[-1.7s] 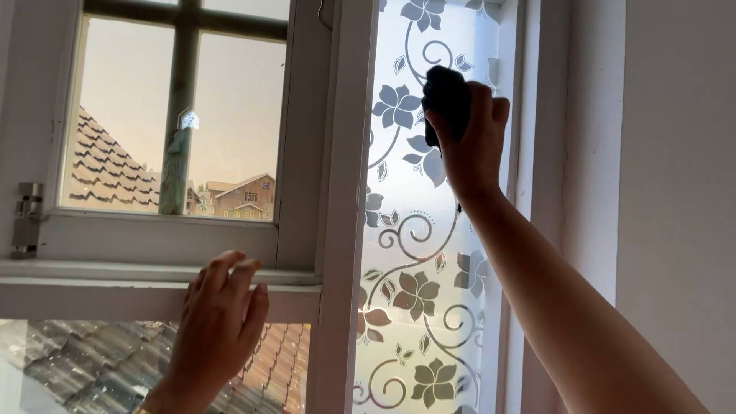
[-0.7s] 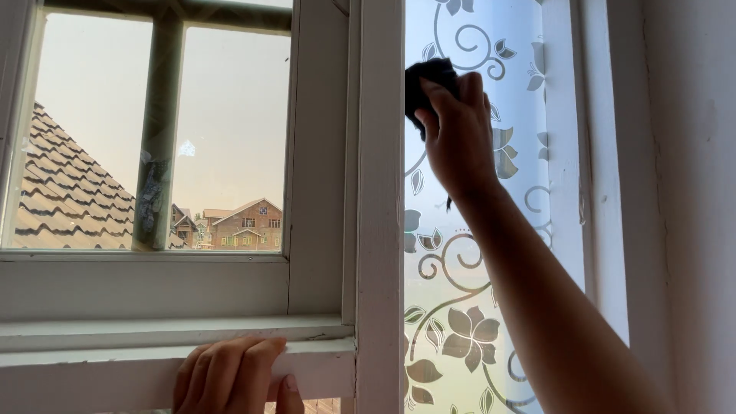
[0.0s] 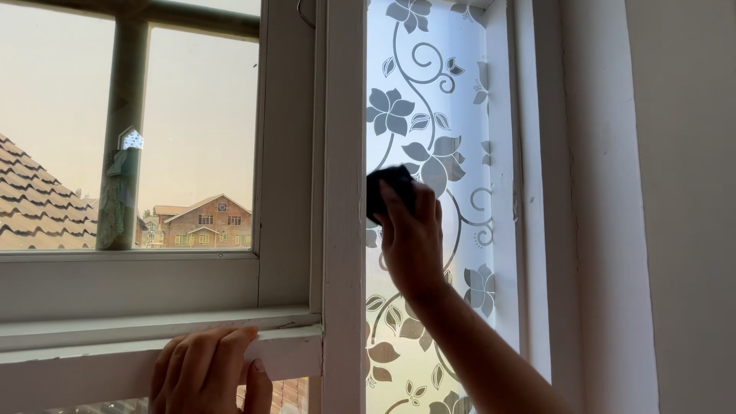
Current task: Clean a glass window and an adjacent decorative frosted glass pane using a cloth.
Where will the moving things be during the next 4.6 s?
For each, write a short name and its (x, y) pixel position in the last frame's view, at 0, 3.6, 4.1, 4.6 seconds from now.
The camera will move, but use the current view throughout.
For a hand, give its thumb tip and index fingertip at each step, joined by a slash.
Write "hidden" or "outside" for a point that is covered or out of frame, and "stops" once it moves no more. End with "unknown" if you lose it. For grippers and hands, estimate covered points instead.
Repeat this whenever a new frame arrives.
black cloth: (390, 193) (428, 58) (419, 101) (411, 160)
right hand: (379, 212)/(381, 185) (438, 83)/(440, 63) (431, 127)/(428, 96) (417, 194)/(411, 163)

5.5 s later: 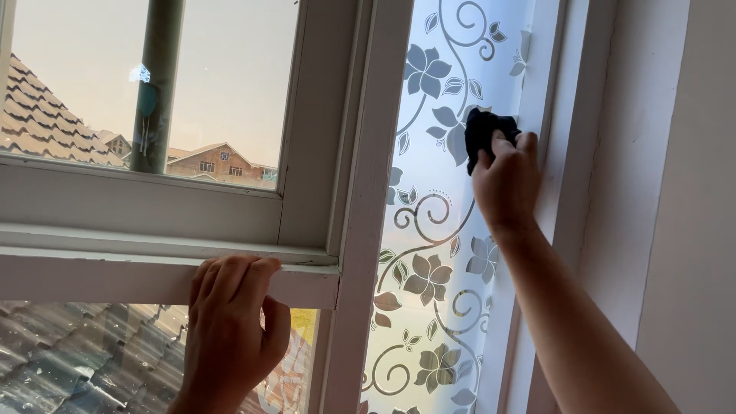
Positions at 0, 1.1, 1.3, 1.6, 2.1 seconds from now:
black cloth: (489, 137) (473, 233) (408, 255) (380, 399) (421, 286)
left hand: (267, 295)/(272, 264) (269, 288)/(271, 256) (268, 289)/(268, 256) (274, 283)/(274, 251) (277, 284)/(279, 249)
right hand: (477, 155)/(491, 135) (458, 254)/(469, 230) (402, 288)/(408, 257) outside/(380, 395) (416, 315)/(424, 289)

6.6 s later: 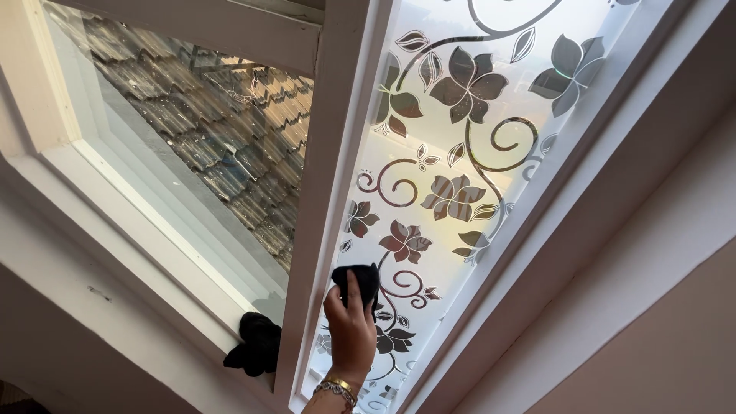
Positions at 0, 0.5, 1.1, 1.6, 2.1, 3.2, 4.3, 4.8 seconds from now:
black cloth: (357, 285) (356, 288) (389, 367) (340, 301) (372, 189) (354, 344) (384, 358) (377, 407)
left hand: (371, 299)/(352, 268) (352, 309)/(355, 275) (343, 384)/(345, 335) (314, 237)/(275, 191) (311, 219)/(278, 171) (307, 229)/(273, 187) (313, 239)/(278, 196) (327, 238)/(292, 199)

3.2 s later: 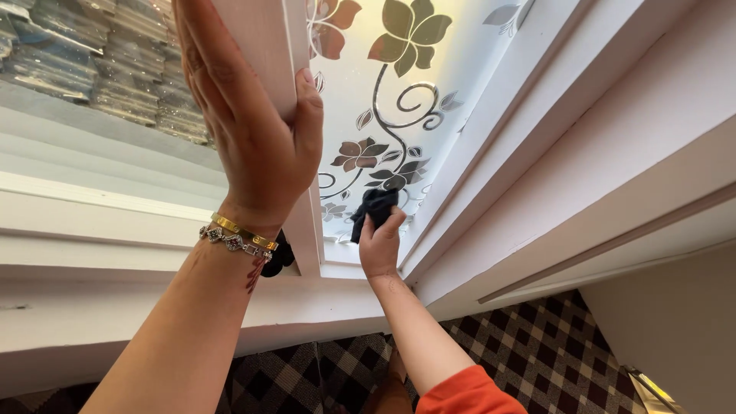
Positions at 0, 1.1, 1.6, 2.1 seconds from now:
black cloth: (374, 212) (407, 210) (394, 247) (357, 248)
left hand: (292, 100)/(209, 38) (303, 113)/(226, 55) (315, 103)/(245, 56) (325, 83)/(234, 24)
right hand: (370, 212)/(391, 203) (397, 207)/(419, 202) (395, 242)/(410, 244) (356, 241)/(353, 238)

